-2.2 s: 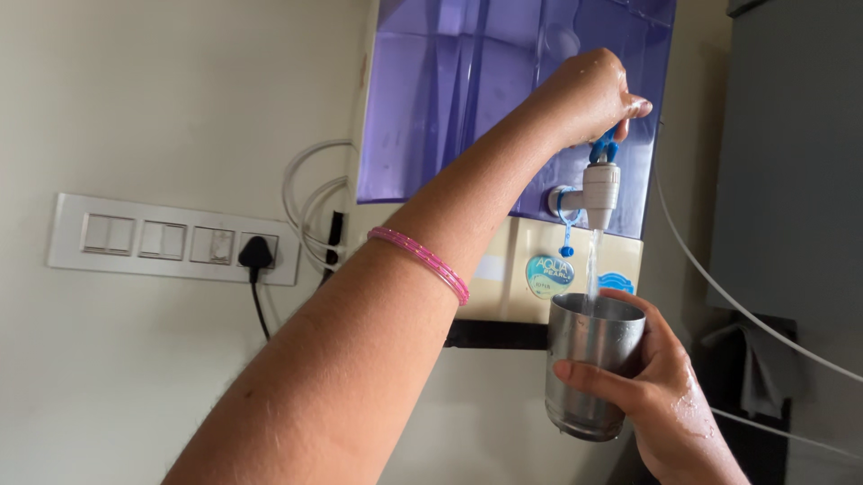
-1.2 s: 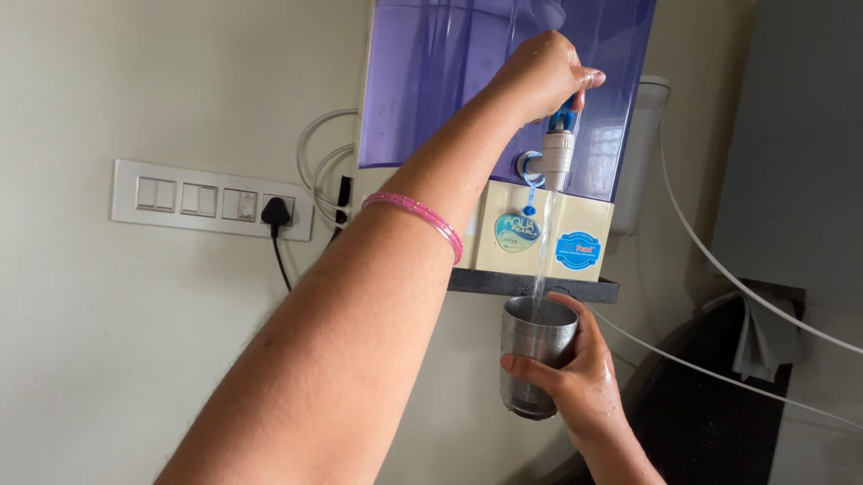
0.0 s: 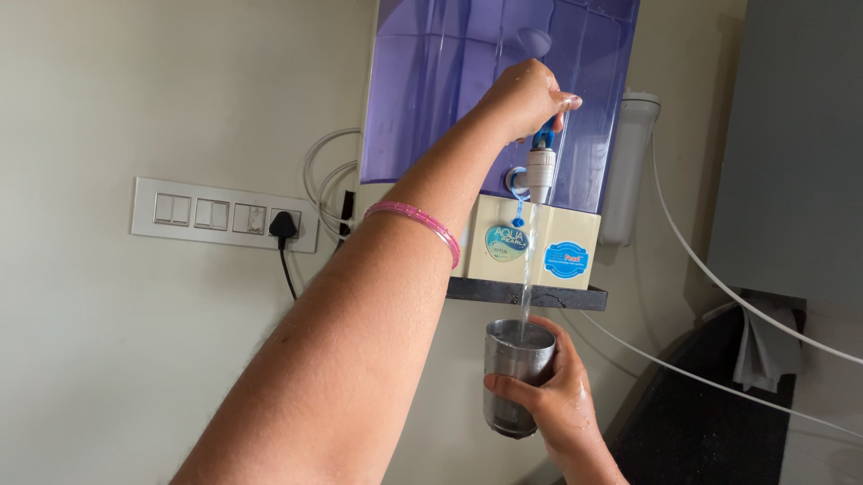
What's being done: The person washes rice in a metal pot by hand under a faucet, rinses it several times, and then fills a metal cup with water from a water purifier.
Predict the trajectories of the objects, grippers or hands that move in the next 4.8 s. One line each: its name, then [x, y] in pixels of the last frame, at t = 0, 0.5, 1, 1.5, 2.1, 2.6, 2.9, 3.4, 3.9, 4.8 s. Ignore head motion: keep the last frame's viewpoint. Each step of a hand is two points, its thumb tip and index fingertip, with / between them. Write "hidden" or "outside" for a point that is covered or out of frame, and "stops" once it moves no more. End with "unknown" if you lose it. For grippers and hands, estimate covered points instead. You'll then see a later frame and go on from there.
steel tumbler cup: [518, 379] [523, 390] outside outside hidden hidden outside [662, 420] [513, 217] [506, 220]
blue water purifier tap lever: [543, 133] [559, 131] hidden hidden hidden hidden hidden [601, 27] [558, 45] [540, 37]
left hand: [583, 100]/[558, 127] [610, 94]/[579, 119] [671, 427]/[659, 421] outside outside outside outside [630, 161]/[639, 167] [578, 50]/[537, 59] [566, 38]/[527, 57]
right hand: [485, 378]/[526, 322] [496, 392]/[533, 331] outside/[624, 484] outside unknown

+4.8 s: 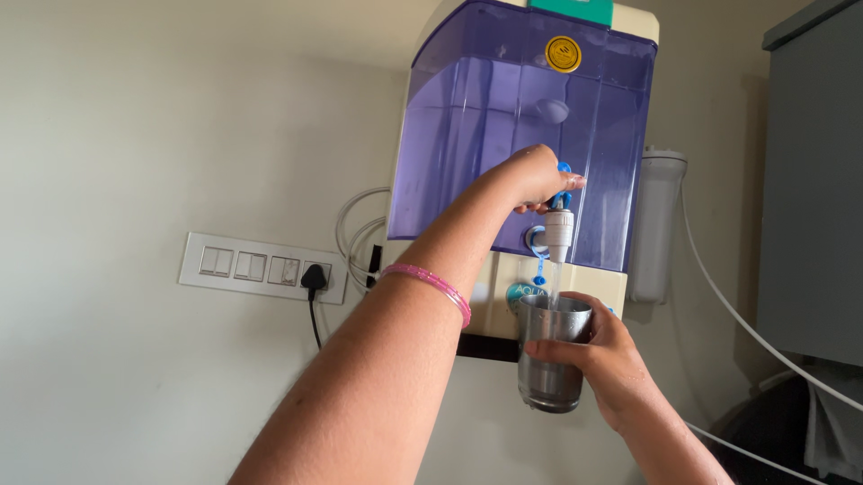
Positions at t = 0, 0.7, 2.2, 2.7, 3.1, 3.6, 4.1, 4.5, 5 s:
steel tumbler cup: [553, 354] [556, 370] [566, 395] [569, 418] outside outside hidden hidden hidden
blue water purifier tap lever: [562, 183] [567, 184] [566, 192] [581, 207] [613, 262] stops
left hand: [586, 181]/[553, 198] [589, 180]/[558, 197] [590, 188]/[560, 204] [601, 214]/[564, 210] [648, 462]/[634, 462] outside unknown
right hand: [530, 350]/[557, 300] [531, 368]/[558, 315] [539, 393]/[568, 339] [544, 415]/[570, 361] outside outside unknown

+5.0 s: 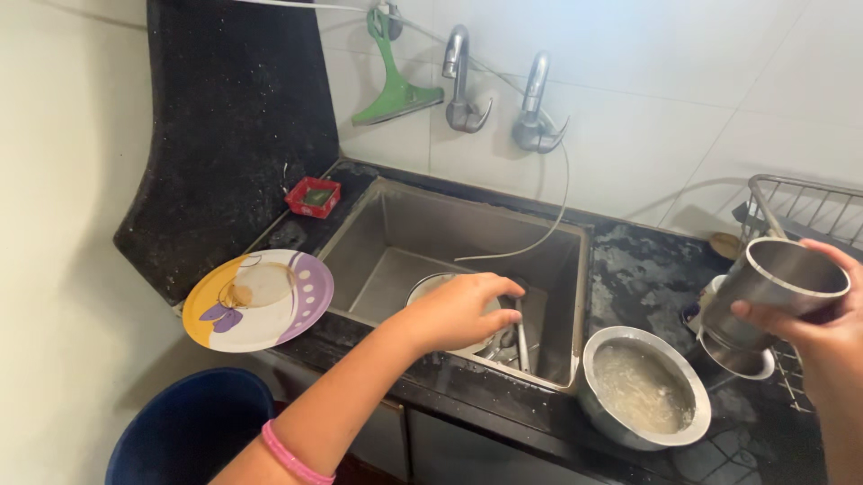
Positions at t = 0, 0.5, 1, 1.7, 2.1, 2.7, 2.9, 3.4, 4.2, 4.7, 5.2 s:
steel tumbler cup: [771, 296] [723, 306] [758, 283] outside hidden hidden hidden hidden [597, 271] [732, 313] outside
small rimmed aluminium pot: [643, 389] [643, 389] [643, 389] [643, 389] [643, 389] [643, 389] [643, 389] [643, 389] [643, 389] [631, 358] [642, 340]
left hand: [514, 321]/[518, 294] [538, 333]/[535, 317] [540, 299]/[540, 276] unknown
right hand: [733, 312]/[799, 246] [684, 333]/[645, 286] [710, 317]/[758, 219] outside unknown

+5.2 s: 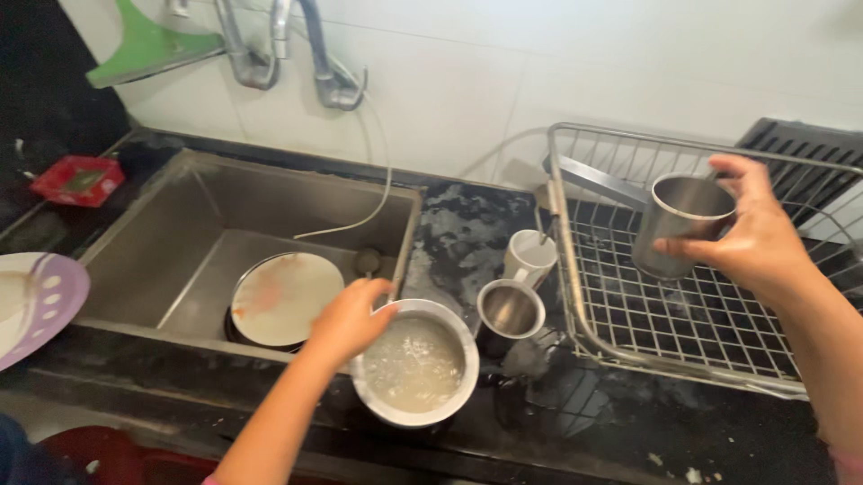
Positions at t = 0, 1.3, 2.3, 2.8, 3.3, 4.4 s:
steel tumbler cup: [681, 225] outside stops
small rimmed aluminium pot: [414, 362] [454, 390] outside outside outside outside
left hand: [394, 309]/[387, 289] [412, 370]/[413, 342] outside outside outside outside
right hand: [661, 245]/[715, 163] [541, 448]/[512, 408] outside outside outside outside

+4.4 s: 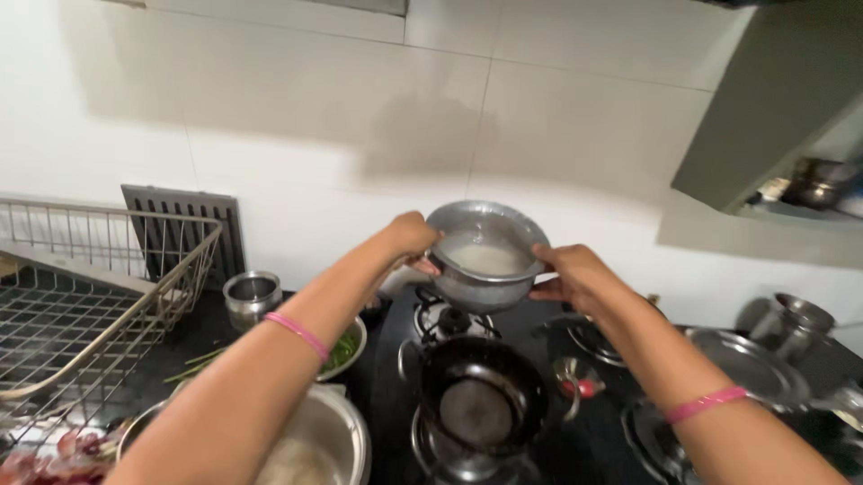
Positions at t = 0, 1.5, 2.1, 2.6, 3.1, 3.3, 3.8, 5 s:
small rimmed aluminium pot: [485, 256] [468, 263] stops
black gas lighter: hidden hidden hidden hidden hidden [632, 351] [484, 332] [446, 310]
left hand: [445, 233]/[425, 250] [537, 282]/[521, 269] [645, 463]/[636, 447] [604, 448]/[596, 434] outside outside outside [440, 297]/[427, 298]
right hand: [537, 245]/[532, 266] [644, 277]/[627, 275] outside/[755, 479] outside [700, 388]/[676, 378] [664, 360]/[630, 350] [502, 363]/[485, 345] [459, 341]/[446, 325]

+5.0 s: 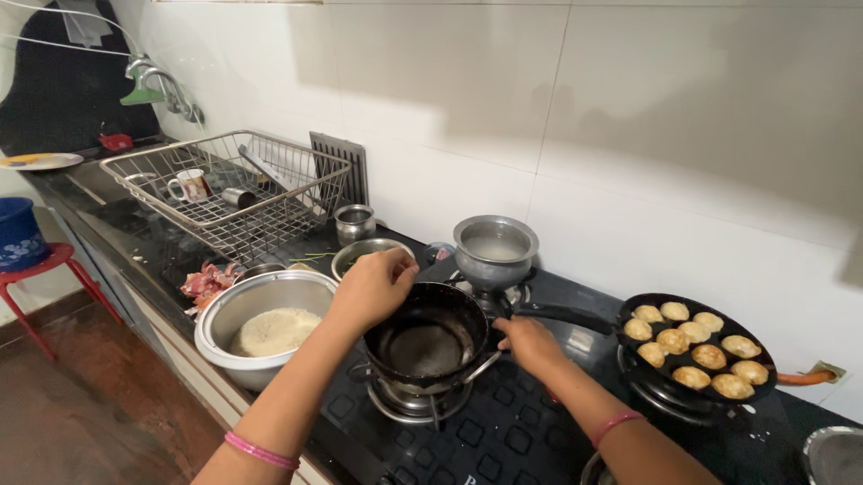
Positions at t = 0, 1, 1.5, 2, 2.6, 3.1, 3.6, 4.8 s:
large metal rice cooker pot with rice: [266, 327] [266, 327] [266, 327] [266, 327] [375, 336] [249, 311] [60, 255] [82, 165]
black gas lighter: [502, 310] outside hidden hidden hidden hidden hidden hidden
left hand: [414, 269]/[409, 268] [548, 436]/[545, 428] outside/[562, 480] [342, 435]/[337, 437] [116, 470]/[124, 464] [94, 351]/[117, 345] [13, 288]/[42, 303] [65, 184]/[84, 193]
right hand: [504, 346]/[497, 325] outside unknown

